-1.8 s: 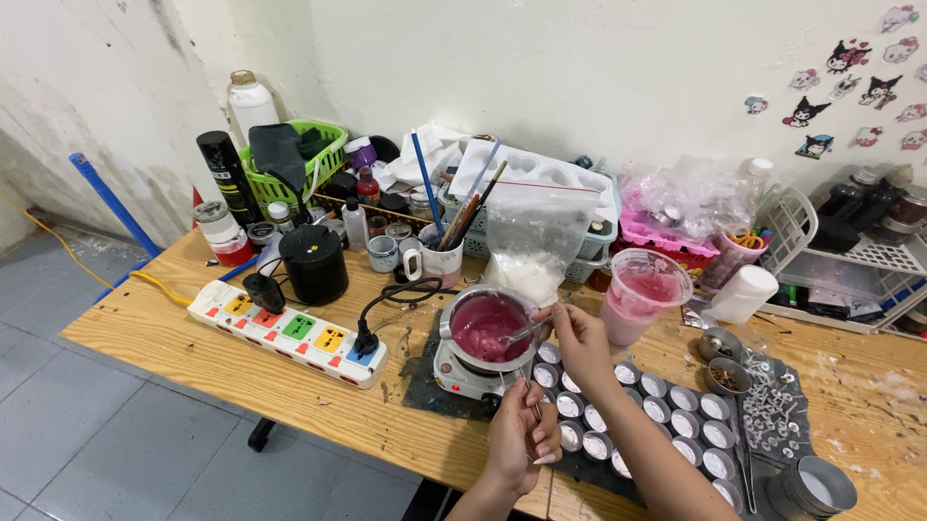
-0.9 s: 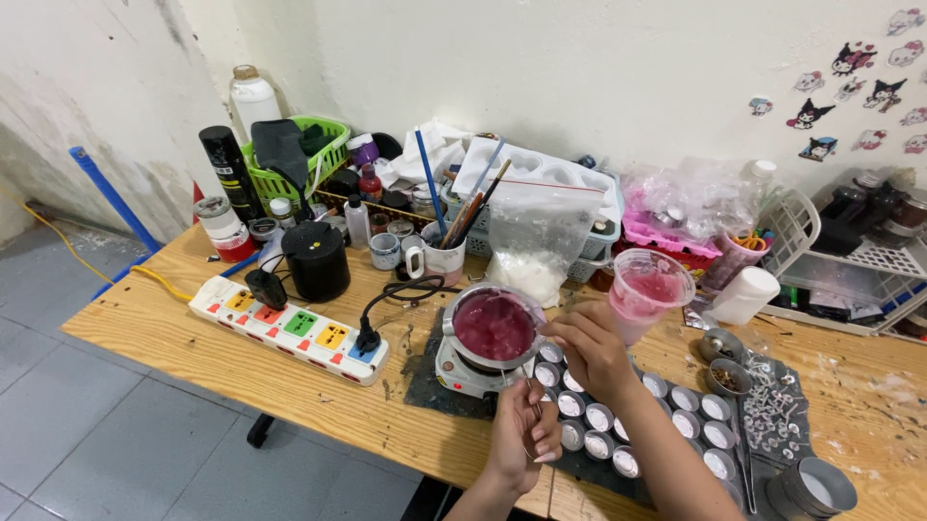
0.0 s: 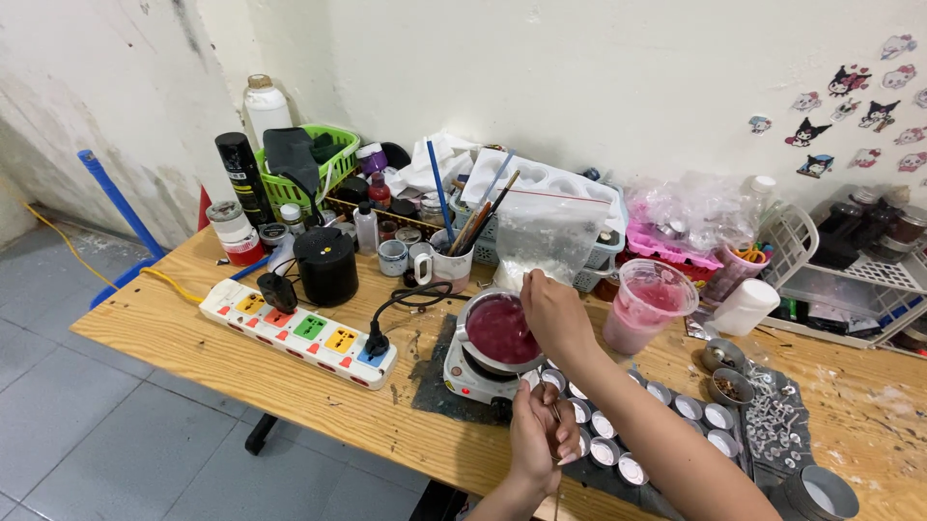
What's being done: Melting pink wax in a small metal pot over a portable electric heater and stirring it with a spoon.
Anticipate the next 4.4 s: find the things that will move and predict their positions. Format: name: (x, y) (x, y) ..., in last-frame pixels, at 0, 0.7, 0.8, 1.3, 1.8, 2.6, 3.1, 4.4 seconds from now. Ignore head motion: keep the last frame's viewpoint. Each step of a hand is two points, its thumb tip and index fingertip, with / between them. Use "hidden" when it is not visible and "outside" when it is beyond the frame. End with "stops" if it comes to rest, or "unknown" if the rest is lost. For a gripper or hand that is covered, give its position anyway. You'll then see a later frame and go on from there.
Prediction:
metal spoon: (524, 327) (519, 328) (525, 330) (514, 315) (503, 300) (536, 310) (529, 307) hidden
right hand: (524, 278)/(534, 290) (520, 313)/(523, 316) (524, 316)/(527, 318) (522, 284)/(530, 290) (500, 291)/(501, 288) (565, 326)/(547, 319) (556, 325)/(539, 314) (521, 293)/(529, 294)

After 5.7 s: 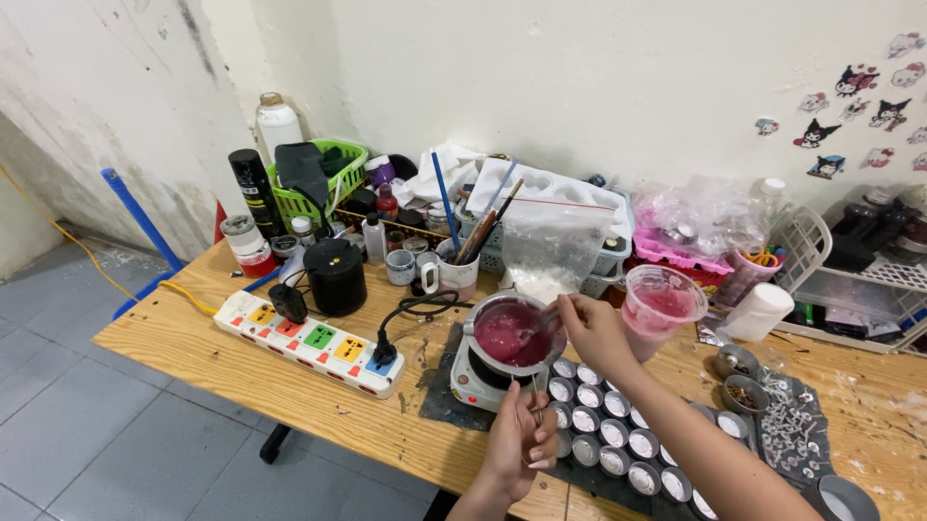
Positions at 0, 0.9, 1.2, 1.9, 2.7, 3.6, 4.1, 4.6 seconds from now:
metal spoon: (539, 324) (538, 328) (535, 341) (513, 300) (524, 314) (550, 328) (537, 319) (542, 329)
left hand: (511, 383)/(538, 407) (464, 380)/(457, 356) (457, 370)/(451, 349) (461, 360)/(459, 335) (462, 363)/(462, 337) (473, 386)/(460, 390) (510, 402)/(519, 401) (533, 385)/(551, 406)
right hand: (560, 301)/(548, 314) (546, 336)/(544, 329) (549, 342)/(545, 336) (520, 301)/(521, 298) (534, 317)/(540, 315) (559, 305)/(556, 317) (559, 318)/(552, 315) (571, 308)/(553, 316)

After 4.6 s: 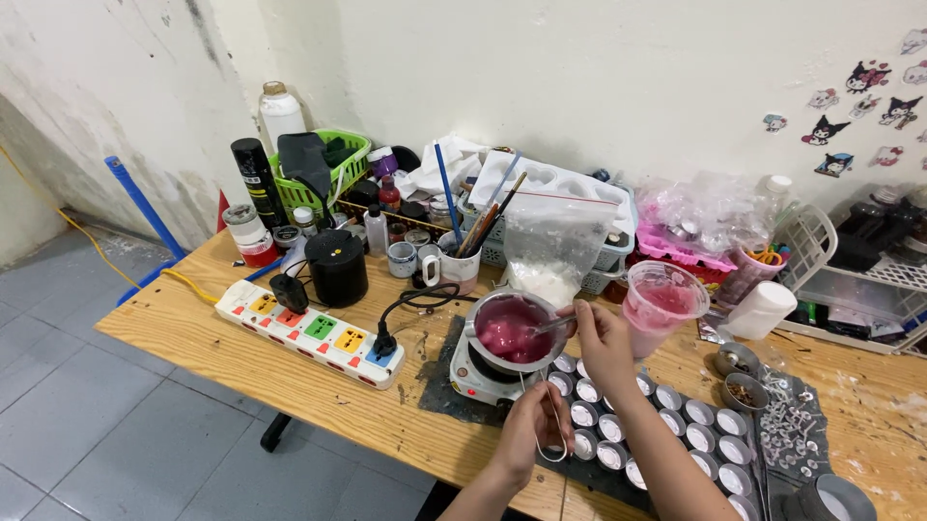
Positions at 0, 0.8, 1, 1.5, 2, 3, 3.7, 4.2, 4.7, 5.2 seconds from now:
metal spoon: (547, 327) (553, 317) (549, 327) (552, 326) (554, 315) (548, 324) (538, 337) (542, 337) (553, 330) (561, 309)
right hand: (577, 306)/(559, 314) (570, 339)/(567, 326) (559, 337)/(558, 326) (590, 305)/(570, 313) (579, 315)/(571, 314) (557, 332)/(558, 327) (563, 334)/(558, 333) (564, 329)/(560, 333) (583, 309)/(566, 319) (600, 308)/(590, 311)

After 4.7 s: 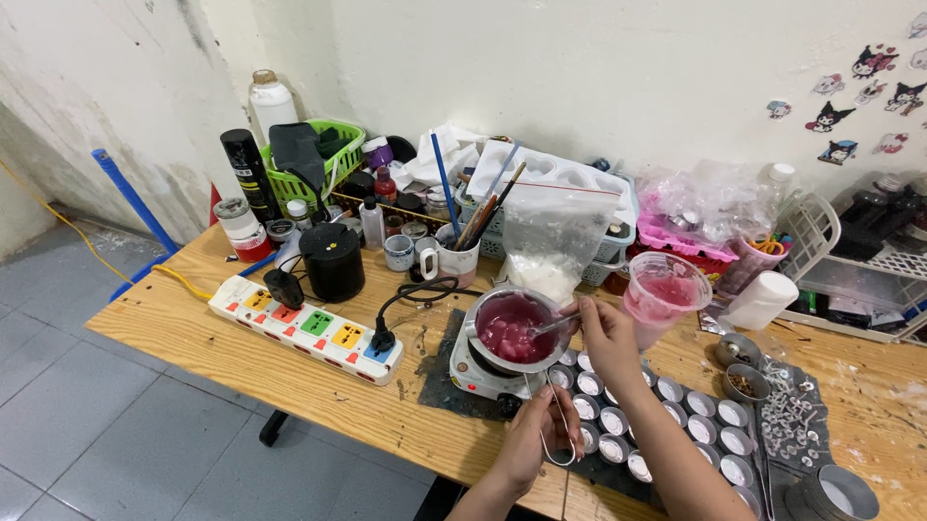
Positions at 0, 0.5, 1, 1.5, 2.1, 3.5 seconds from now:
metal spoon: (552, 324) (560, 303) (543, 310) (526, 311) (507, 312) (554, 315)
left hand: (542, 387)/(567, 409) (542, 386)/(566, 409) (536, 378)/(581, 404) (544, 380)/(593, 399) (543, 379)/(586, 401) (541, 377)/(581, 398)
right hand: (583, 302)/(564, 313) (601, 303)/(590, 305) (548, 303)/(553, 308) (522, 286)/(532, 291) (512, 300)/(511, 293) (581, 321)/(571, 311)

